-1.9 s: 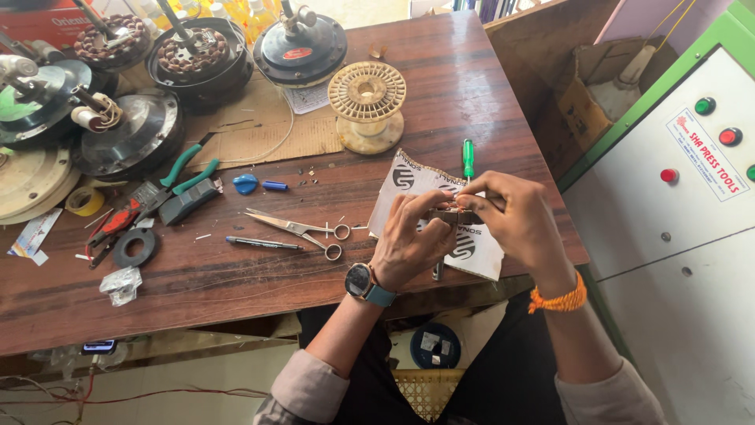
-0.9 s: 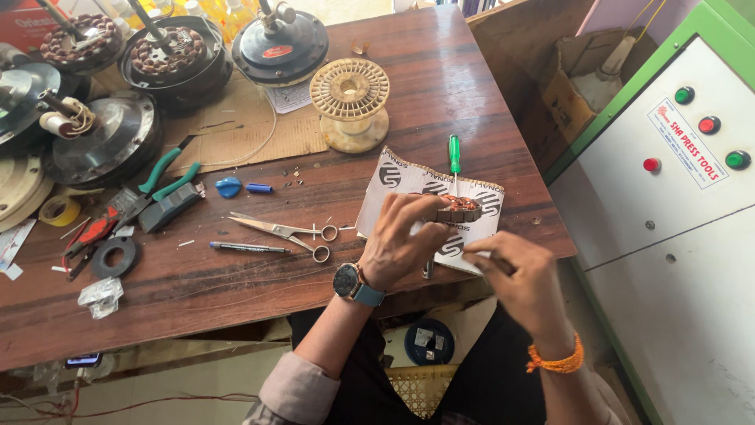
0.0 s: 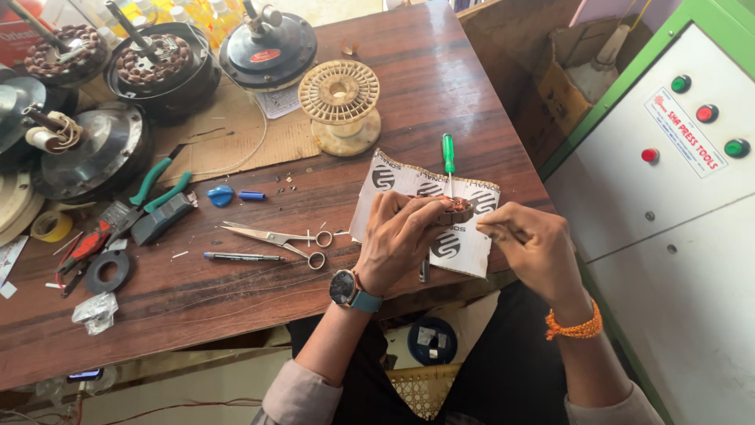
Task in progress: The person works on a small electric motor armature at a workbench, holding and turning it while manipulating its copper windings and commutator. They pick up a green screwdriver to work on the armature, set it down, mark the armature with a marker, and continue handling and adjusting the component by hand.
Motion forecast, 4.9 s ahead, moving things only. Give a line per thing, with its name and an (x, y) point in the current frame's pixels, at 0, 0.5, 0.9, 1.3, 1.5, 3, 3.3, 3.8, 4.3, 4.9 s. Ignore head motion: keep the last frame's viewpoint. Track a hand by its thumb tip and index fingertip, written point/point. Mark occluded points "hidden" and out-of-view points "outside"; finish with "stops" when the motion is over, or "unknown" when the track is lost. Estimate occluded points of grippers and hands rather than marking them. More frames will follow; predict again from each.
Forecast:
left hand: (445, 230)/(444, 203) (448, 245)/(457, 236) (440, 227)/(428, 229) (449, 229)/(444, 209) (443, 227)/(444, 212) (447, 227)/(454, 205) (452, 249)/(464, 240) (448, 227)/(434, 229) (451, 230)/(449, 191) (453, 243)/(455, 234)
right hand: (485, 224)/(485, 220) (461, 263)/(459, 257) (448, 201)/(452, 195) (474, 204)/(476, 200) (477, 231)/(477, 225) (469, 234)/(468, 227) (455, 263)/(458, 254) (453, 201)/(456, 192) (478, 202)/(482, 198) (465, 254)/(468, 246)

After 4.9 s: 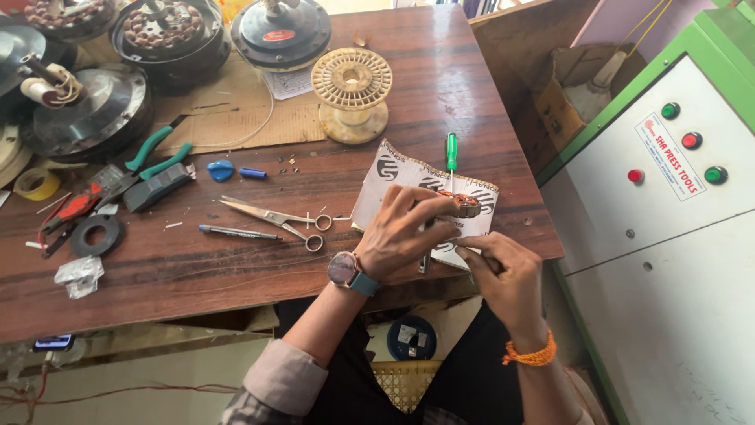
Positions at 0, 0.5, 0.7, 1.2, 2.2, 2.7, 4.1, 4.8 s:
left hand: (450, 236)/(453, 227) (446, 221)/(437, 217) (452, 227)/(452, 194) (444, 219)/(451, 184) (445, 230)/(441, 223) (447, 224)/(438, 220) (459, 240)/(451, 226) (460, 239)/(454, 227)
right hand: (460, 248)/(463, 241) (450, 184)/(454, 184) (454, 179)/(455, 177) (469, 224)/(472, 220) (450, 260)/(452, 247) (466, 196)/(462, 190) (482, 208)/(478, 194) (474, 241)/(477, 208)

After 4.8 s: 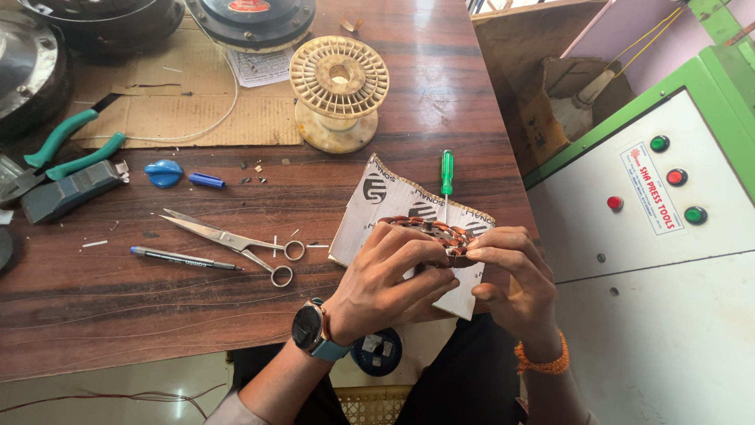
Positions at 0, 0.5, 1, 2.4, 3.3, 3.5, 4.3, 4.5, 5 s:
left hand: (454, 291)/(449, 278) (447, 285)/(442, 274) (440, 279)/(432, 267) (435, 274)/(427, 265) stops
right hand: (471, 296)/(475, 254) (466, 269)/(476, 241) (461, 255)/(462, 234) (454, 254)/(453, 233) (478, 250)/(473, 229) (490, 250)/(488, 207) (480, 239)/(480, 222) (485, 234)/(519, 199) (481, 238)/(552, 205)

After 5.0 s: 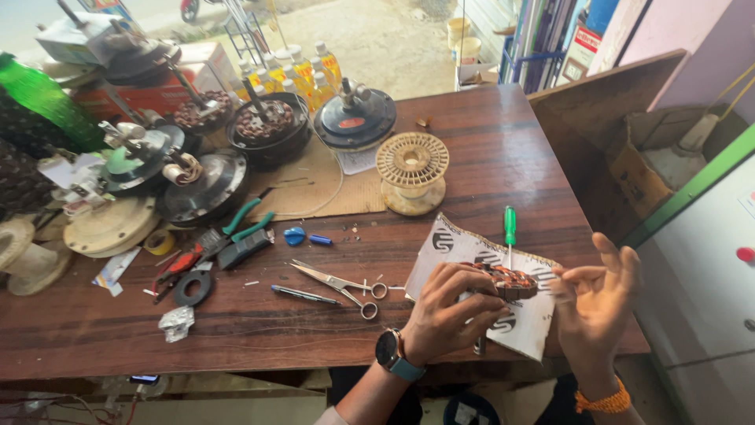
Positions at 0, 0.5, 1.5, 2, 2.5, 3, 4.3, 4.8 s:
left hand: (503, 314)/(496, 306) (506, 345)/(491, 334) (484, 328)/(518, 325) (497, 324)/(501, 315) (502, 322)/(494, 313) (494, 309)/(483, 306) (494, 321)/(516, 317) (495, 307)/(482, 305)
right hand: (552, 285)/(620, 249) (541, 342)/(528, 328) (532, 342)/(521, 327) (528, 346)/(528, 335) (521, 348)/(520, 337) (516, 270)/(515, 262) (508, 335)/(505, 325) (519, 289)/(525, 281)

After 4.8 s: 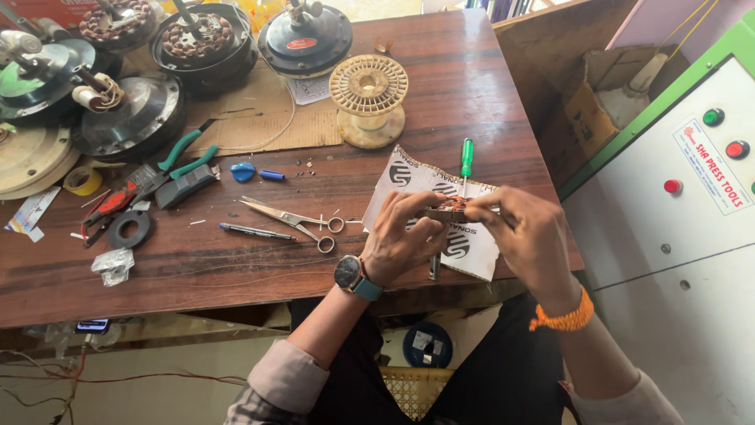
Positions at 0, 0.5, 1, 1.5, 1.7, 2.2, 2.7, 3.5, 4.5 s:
left hand: (447, 230)/(435, 228) (458, 241)/(453, 208) (455, 249)/(469, 234) (454, 231)/(440, 228) (449, 232)/(437, 228) (464, 242)/(461, 202) (456, 229)/(447, 196) (462, 236)/(445, 234) (460, 228)/(458, 185)
right hand: (469, 209)/(475, 202) (479, 191)/(479, 188) (465, 256)/(461, 251) (481, 209)/(485, 204) (465, 194)/(466, 191) (487, 195)/(486, 193) (484, 236)/(482, 230) (477, 252)/(479, 245) (515, 166)/(511, 170)

